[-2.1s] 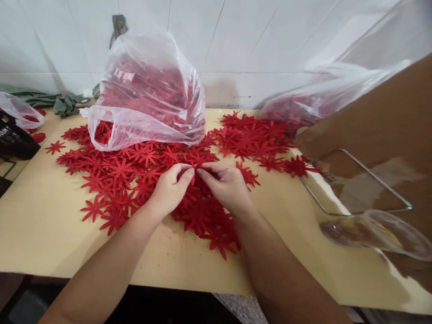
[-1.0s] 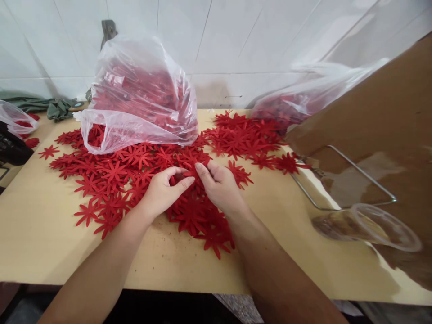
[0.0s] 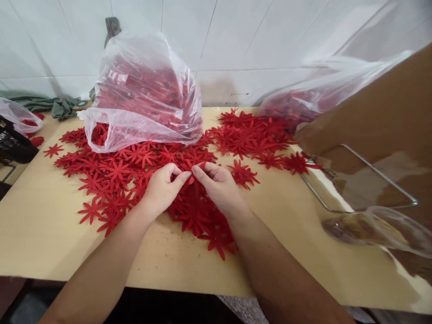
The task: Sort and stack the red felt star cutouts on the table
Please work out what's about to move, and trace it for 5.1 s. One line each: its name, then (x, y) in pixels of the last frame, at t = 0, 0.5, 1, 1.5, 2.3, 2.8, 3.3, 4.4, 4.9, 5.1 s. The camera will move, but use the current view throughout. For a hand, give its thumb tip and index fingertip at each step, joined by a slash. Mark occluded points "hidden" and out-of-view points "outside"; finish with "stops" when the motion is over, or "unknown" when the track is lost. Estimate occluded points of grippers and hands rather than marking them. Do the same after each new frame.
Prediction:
red felt star cutout: (192, 174) (193, 173) (187, 172) (202, 162) (227, 152) (249, 168) stops
bunch of red felt star cutouts: hidden hidden hidden hidden hidden (181, 179) (185, 169) (191, 171) (195, 167) (192, 172)
left hand: (189, 173)/(181, 182) (189, 167)/(180, 180) (186, 169)/(181, 179) (187, 168)/(184, 178) (185, 169)/(187, 172) (183, 170)/(181, 161) (192, 171)/(187, 160) (174, 159)/(172, 162) (180, 163)/(170, 176) (185, 165)/(175, 178)
right hand: (192, 167)/(195, 177) (188, 171)/(192, 172) (189, 173)/(193, 168) (206, 162)/(209, 162) (217, 158)/(217, 156) (177, 183)/(178, 167) (191, 168)/(193, 169) (204, 162)/(205, 171) (207, 165)/(204, 162) (197, 175)/(191, 159)

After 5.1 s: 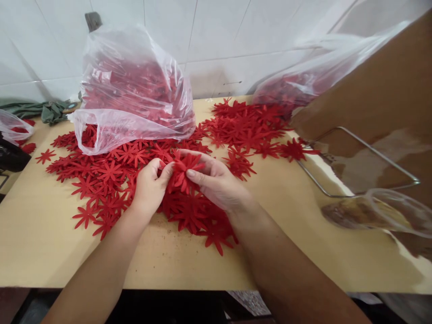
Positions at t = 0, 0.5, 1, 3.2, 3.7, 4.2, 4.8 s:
bunch of red felt star cutouts: (182, 169) (188, 164) (249, 152) (230, 172) (256, 175) (293, 165) (282, 156)
left hand: (175, 162)/(167, 176) (179, 162)/(174, 174) (237, 152)/(237, 156) (215, 148)/(236, 134) (243, 150)/(252, 139) (291, 152)/(296, 144) (275, 139)/(288, 141)
right hand: (185, 173)/(181, 156) (198, 154)/(202, 153) (281, 125)/(268, 137) unknown

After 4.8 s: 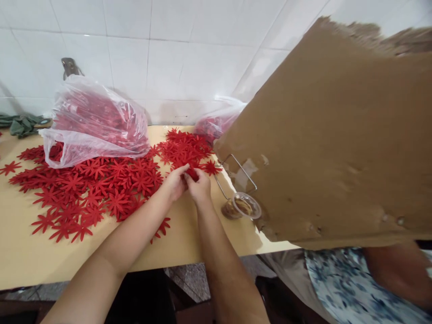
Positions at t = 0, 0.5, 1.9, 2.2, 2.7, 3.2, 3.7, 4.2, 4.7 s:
bunch of red felt star cutouts: (192, 175) (197, 174) (187, 181) (185, 181) (180, 175) (181, 176) (180, 180) stops
left hand: (187, 164)/(192, 166) (193, 175)/(191, 172) (184, 169)/(184, 176) (186, 180)/(189, 179) (176, 178)/(176, 171) (171, 168)/(166, 174) (166, 171)/(163, 173) (170, 172)/(167, 174) (177, 168)/(172, 174)

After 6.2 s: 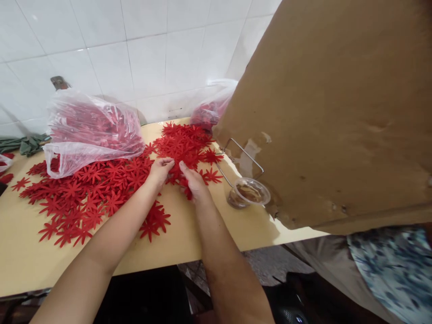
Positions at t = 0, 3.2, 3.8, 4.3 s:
bunch of red felt star cutouts: (177, 173) (168, 195) (159, 190) (147, 188)
left hand: (174, 161)/(174, 161) (184, 177)/(165, 156) (165, 198)/(162, 181) (151, 189)/(146, 188)
right hand: (183, 159)/(177, 168) (182, 182)/(161, 169) (161, 190)/(163, 189) (145, 197)/(152, 186)

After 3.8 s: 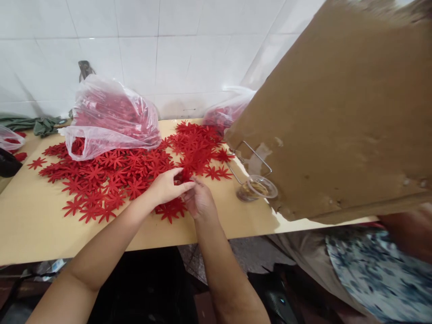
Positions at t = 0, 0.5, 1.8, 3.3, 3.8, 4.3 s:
bunch of red felt star cutouts: (184, 176) (174, 174) (182, 166) (179, 174) (180, 176) (184, 175)
left hand: (192, 184)/(186, 170) (177, 175)/(172, 174) (189, 169)/(183, 170) (180, 168)/(196, 166) (180, 167)/(190, 175) (190, 182)/(195, 177)
right hand: (188, 176)/(189, 176) (174, 180)/(178, 173) (237, 191)/(247, 188) (176, 177)/(175, 174) (181, 168)/(182, 177) (179, 185)/(188, 169)

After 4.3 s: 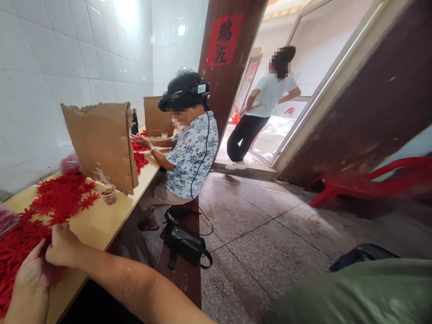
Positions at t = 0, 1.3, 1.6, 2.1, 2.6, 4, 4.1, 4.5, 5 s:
bunch of red felt star cutouts: (46, 239) (40, 251) (42, 252) (49, 244) (51, 243) (59, 243) (60, 244) (56, 243) (44, 253)
left hand: (55, 240)/(55, 233) (46, 240)/(42, 245) (36, 240)/(39, 248) (35, 241)/(35, 251) (50, 241)/(44, 243) (52, 240)/(52, 239) (55, 238)/(54, 238) (59, 240)/(56, 243) (50, 242)/(50, 246)
right hand: (47, 251)/(53, 230) (41, 249)/(47, 244) (39, 254)/(45, 247) (50, 239)/(62, 238) (48, 240)/(61, 232) (57, 237)/(64, 237) (58, 235)/(65, 238) (54, 238)/(62, 232) unknown

